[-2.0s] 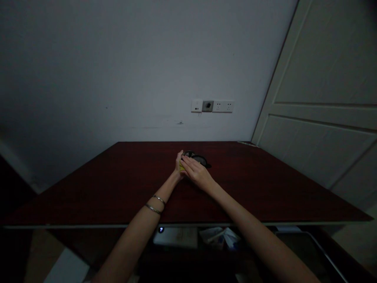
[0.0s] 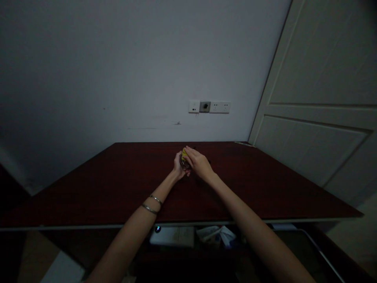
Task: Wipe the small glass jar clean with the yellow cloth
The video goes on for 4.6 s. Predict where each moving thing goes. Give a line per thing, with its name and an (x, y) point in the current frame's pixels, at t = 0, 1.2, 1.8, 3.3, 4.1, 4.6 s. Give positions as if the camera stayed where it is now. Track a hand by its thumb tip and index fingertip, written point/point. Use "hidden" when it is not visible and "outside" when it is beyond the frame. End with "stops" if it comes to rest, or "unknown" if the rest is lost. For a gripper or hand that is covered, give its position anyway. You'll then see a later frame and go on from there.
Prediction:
small glass jar: (184, 162) (182, 159) (182, 160) (189, 157) (193, 158) (196, 160)
yellow cloth: (184, 154) (182, 162) (180, 160) (195, 155) (200, 157) (203, 159)
left hand: (182, 152)/(188, 161) (178, 152)/(184, 156) (178, 152)/(184, 157) (187, 152)/(190, 152) (196, 167)/(191, 146) (200, 171)/(197, 153)
right hand: (186, 158)/(183, 149) (183, 168)/(180, 158) (181, 163)/(179, 154) (198, 143)/(195, 145) (200, 146)/(196, 148) (199, 150)/(197, 150)

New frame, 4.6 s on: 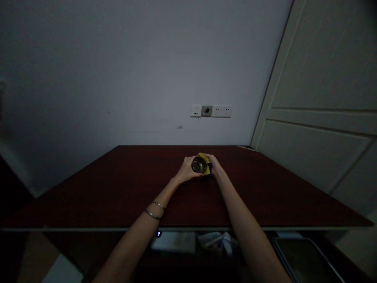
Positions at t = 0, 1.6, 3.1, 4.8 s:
right hand: (202, 153)/(199, 154) (209, 149)/(200, 153) (206, 149)/(197, 152) (206, 151)/(198, 153)

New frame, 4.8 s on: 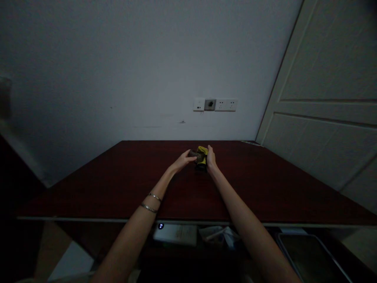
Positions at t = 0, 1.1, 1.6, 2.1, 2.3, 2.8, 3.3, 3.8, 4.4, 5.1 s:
left hand: (198, 158)/(197, 152) (204, 157)/(199, 151) (199, 160)/(199, 157) (197, 159)/(188, 152) (200, 161)/(194, 151) (201, 157)/(200, 150) unknown
right hand: (209, 146)/(199, 147) (212, 147)/(204, 146) (207, 146)/(200, 148) (203, 146)/(196, 147) (207, 145)/(200, 146) (212, 142)/(202, 146) (205, 143)/(197, 146) (215, 143)/(205, 144) (208, 143)/(198, 146) (212, 143)/(202, 146)

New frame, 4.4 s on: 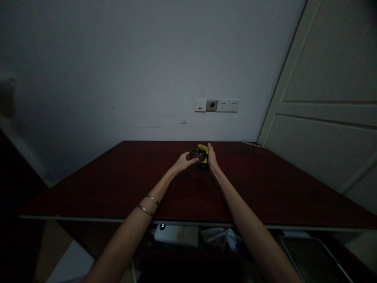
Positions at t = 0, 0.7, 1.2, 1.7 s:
left hand: (199, 160)/(197, 155) (205, 163)/(200, 152) (203, 162)/(193, 151) (201, 156)/(190, 149)

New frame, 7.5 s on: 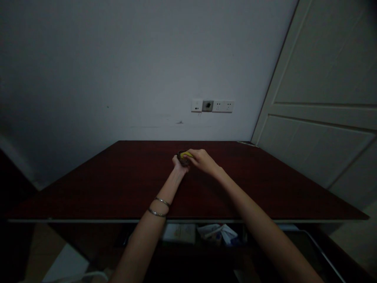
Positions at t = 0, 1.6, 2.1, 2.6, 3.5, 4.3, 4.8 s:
small glass jar: hidden (183, 157) (183, 158) (182, 158) (182, 156) (186, 158) (190, 154)
yellow cloth: (186, 155) (186, 151) (185, 154) (206, 159) (192, 175) stops
right hand: (186, 157)/(185, 156) (189, 153)/(187, 152) (189, 158)/(187, 156) (205, 148)/(204, 148) (190, 168)/(188, 167) (186, 164)/(189, 146) (190, 159)/(195, 144)

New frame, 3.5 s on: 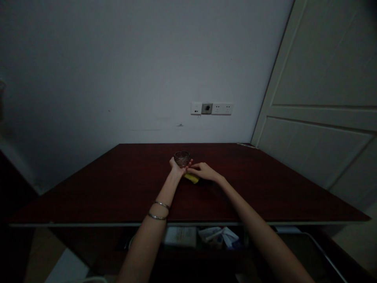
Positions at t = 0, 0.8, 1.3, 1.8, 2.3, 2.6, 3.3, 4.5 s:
small glass jar: (182, 159) (186, 160) (191, 157) (195, 158) (224, 156) (240, 160) (241, 167) (237, 169)
left hand: (177, 156)/(187, 155) (181, 156)/(188, 156) (181, 149)/(187, 152) (190, 163)/(194, 153) (222, 163)/(221, 154) (239, 169)/(233, 159) (241, 174)/(233, 165) (237, 173)/(225, 158)
right hand: (190, 171)/(189, 170) (186, 166)/(189, 148) (191, 162)/(195, 147) (196, 164)/(198, 147) (226, 165)/(223, 147) (244, 169)/(238, 153) (244, 174)/(237, 160) (243, 168)/(239, 155)

